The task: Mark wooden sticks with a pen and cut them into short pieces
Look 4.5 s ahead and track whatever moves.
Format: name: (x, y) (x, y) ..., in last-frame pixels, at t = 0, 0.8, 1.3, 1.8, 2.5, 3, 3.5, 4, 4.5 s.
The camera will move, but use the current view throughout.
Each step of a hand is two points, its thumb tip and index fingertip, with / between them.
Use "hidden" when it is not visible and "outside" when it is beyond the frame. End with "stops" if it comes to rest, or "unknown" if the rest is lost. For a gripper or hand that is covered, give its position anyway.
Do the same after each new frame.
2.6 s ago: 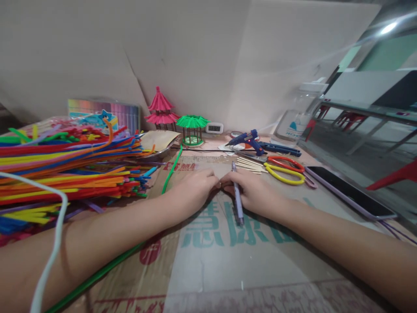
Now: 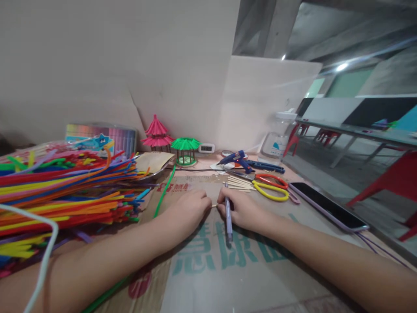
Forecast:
purple pen: (228, 217) (227, 214) (225, 218) (232, 211) (237, 218) (239, 221) stops
left hand: (206, 208)/(205, 214) (212, 208)/(220, 199) (200, 204)/(206, 199) unknown
right hand: (221, 209)/(220, 208) (219, 201)/(214, 201) (220, 204)/(216, 204) (225, 197)/(227, 199) (229, 208)/(228, 209) (226, 209)/(226, 212) (224, 209)/(219, 211) (223, 211)/(219, 215) (222, 211)/(216, 214)

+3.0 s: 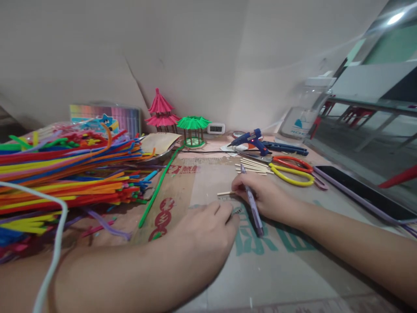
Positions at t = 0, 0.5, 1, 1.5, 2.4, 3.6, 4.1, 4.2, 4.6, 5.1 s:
purple pen: (253, 205) (251, 204) (252, 207) (251, 206) (252, 207) (283, 193) (271, 188) stops
left hand: (222, 230)/(232, 226) (218, 231)/(232, 215) (219, 232)/(234, 218) (214, 232)/(233, 211) (211, 230)/(230, 210) (209, 223)/(229, 213) (226, 225)/(233, 212) (226, 225)/(233, 212) (215, 220)/(236, 205) (225, 224)/(234, 211)
right hand: (238, 192)/(238, 195) (235, 192)/(229, 194) (234, 194)/(230, 197) (233, 194)/(227, 197) (233, 195)/(226, 197) (240, 185)/(229, 188) (239, 187)/(249, 191) stops

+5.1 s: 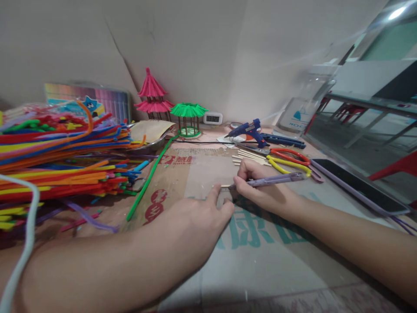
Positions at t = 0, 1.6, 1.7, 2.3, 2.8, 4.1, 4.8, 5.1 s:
purple pen: (268, 181) (269, 178) (268, 179) (278, 181) (247, 198) (145, 172) stops
wooden stick: (227, 186) (226, 186) (226, 185) (239, 183) stops
left hand: (220, 216)/(230, 203) (228, 215)/(231, 201) (229, 223)/(230, 201) (226, 198)/(228, 187) (242, 252)/(237, 213) (240, 219)/(231, 218) (314, 226)/(306, 213) (328, 248)/(305, 241)
right hand: (236, 180)/(246, 184) (236, 176)/(246, 181) (236, 176)/(245, 181) (238, 171)/(231, 161) (235, 183)/(223, 158) (244, 194)/(229, 190) (163, 312)/(174, 267) (246, 262)/(253, 237)

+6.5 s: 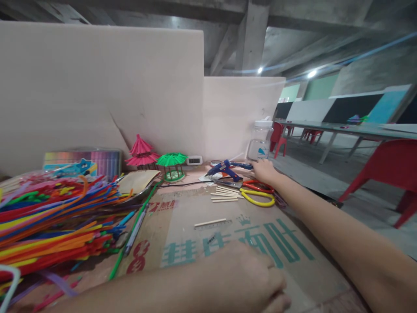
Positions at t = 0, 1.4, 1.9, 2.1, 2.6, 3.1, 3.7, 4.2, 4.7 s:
wooden stick: (210, 223) (210, 223) (210, 223) (213, 222) (216, 183) (219, 177) (219, 193) (175, 135) (163, 134)
dark blue pipe cutter: (244, 166) (240, 159) (275, 113) (277, 116) (273, 115) (246, 142) (242, 148) (221, 157) (215, 171)
left hand: (291, 310)/(269, 292) (214, 224)/(217, 202) (200, 212)/(199, 211) (200, 223)/(201, 226) (205, 196)/(209, 192) (220, 207)/(212, 203) (221, 202)/(224, 191) (191, 164)/(189, 169) (180, 158)/(188, 166)
right hand: (250, 172)/(251, 166) (205, 173)/(201, 175) (253, 120)/(244, 130) (260, 115)/(250, 131) (245, 133)/(244, 130) (223, 156)/(223, 149) (219, 164)/(220, 155) (214, 171)/(215, 167) (221, 179)/(213, 162)

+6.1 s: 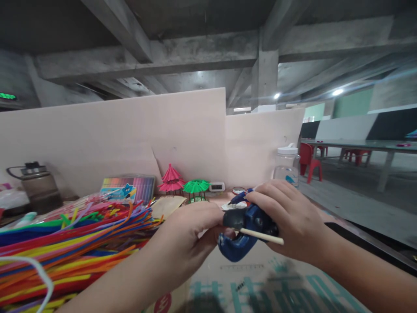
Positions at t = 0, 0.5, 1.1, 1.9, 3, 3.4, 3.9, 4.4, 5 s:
wooden stick: (255, 235) (260, 234) (262, 245) (273, 278) (280, 283) (278, 284) (281, 296) (286, 300) (283, 294)
dark blue pipe cutter: (248, 226) (248, 226) (250, 225) (260, 235) (262, 237) (262, 237) (264, 243) stops
left hand: (227, 226)/(232, 244) (225, 221)/(234, 239) (230, 222)/(242, 236) (233, 233)/(242, 252) (235, 237)/(242, 254) (234, 237)/(242, 252) (236, 238)/(243, 259) (236, 243)/(246, 260) (237, 239)/(242, 253)
right hand: (261, 216)/(245, 202) (265, 214)/(247, 199) (272, 213)/(251, 202) (264, 208)/(255, 205) (268, 209)/(258, 206) (270, 209)/(259, 207) (268, 209)/(265, 211) (271, 212)/(268, 212) (268, 214)/(266, 211)

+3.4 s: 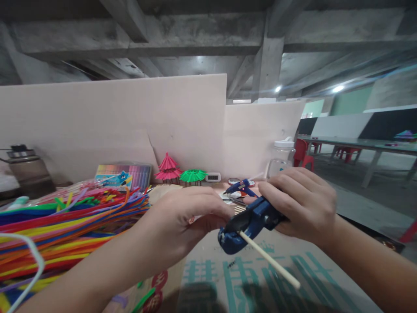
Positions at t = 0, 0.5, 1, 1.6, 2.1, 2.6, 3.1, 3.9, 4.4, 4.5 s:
wooden stick: (267, 256) (268, 266) (272, 270) (270, 265) (271, 270) (269, 271) (266, 242) (236, 194) (227, 180) (226, 179)
dark blue pipe cutter: (254, 219) (255, 225) (260, 227) (258, 225) (258, 227) (257, 227) (257, 218) (239, 203) (232, 196) (231, 196)
left hand: (229, 218)/(235, 231) (230, 219)/(236, 237) (230, 223)/(238, 238) (231, 220)/(235, 232) (229, 222)/(234, 236) (232, 223)/(236, 238) (228, 221)/(238, 232) (225, 214)/(226, 221) (226, 197)/(220, 199) (226, 193)/(218, 185)
right hand: (263, 195)/(253, 192) (261, 195)/(258, 196) (264, 197)/(261, 197) (261, 199)/(259, 196) (259, 197)/(259, 194) (258, 197)/(257, 196) (261, 198)/(257, 195) (243, 209)/(242, 203) (229, 206)/(237, 212) (229, 206)/(236, 210)

